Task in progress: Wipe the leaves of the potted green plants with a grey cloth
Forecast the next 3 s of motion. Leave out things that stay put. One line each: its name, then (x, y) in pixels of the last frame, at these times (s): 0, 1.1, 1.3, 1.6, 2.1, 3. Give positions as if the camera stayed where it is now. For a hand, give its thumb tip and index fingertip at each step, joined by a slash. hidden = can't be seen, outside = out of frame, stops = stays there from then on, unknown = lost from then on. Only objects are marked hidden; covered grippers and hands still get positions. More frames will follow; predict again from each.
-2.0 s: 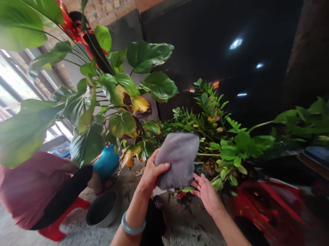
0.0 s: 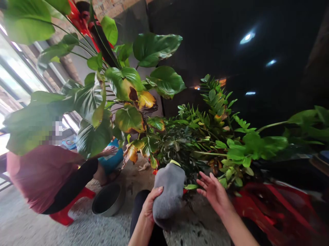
grey cloth: (169, 193) (175, 192) (162, 150) (185, 186) (189, 186) (156, 156)
left hand: (161, 184)/(160, 183) (168, 185)/(169, 176) (161, 158)/(160, 156) (179, 182)/(181, 173) (186, 181)/(188, 173) (159, 161)/(158, 159)

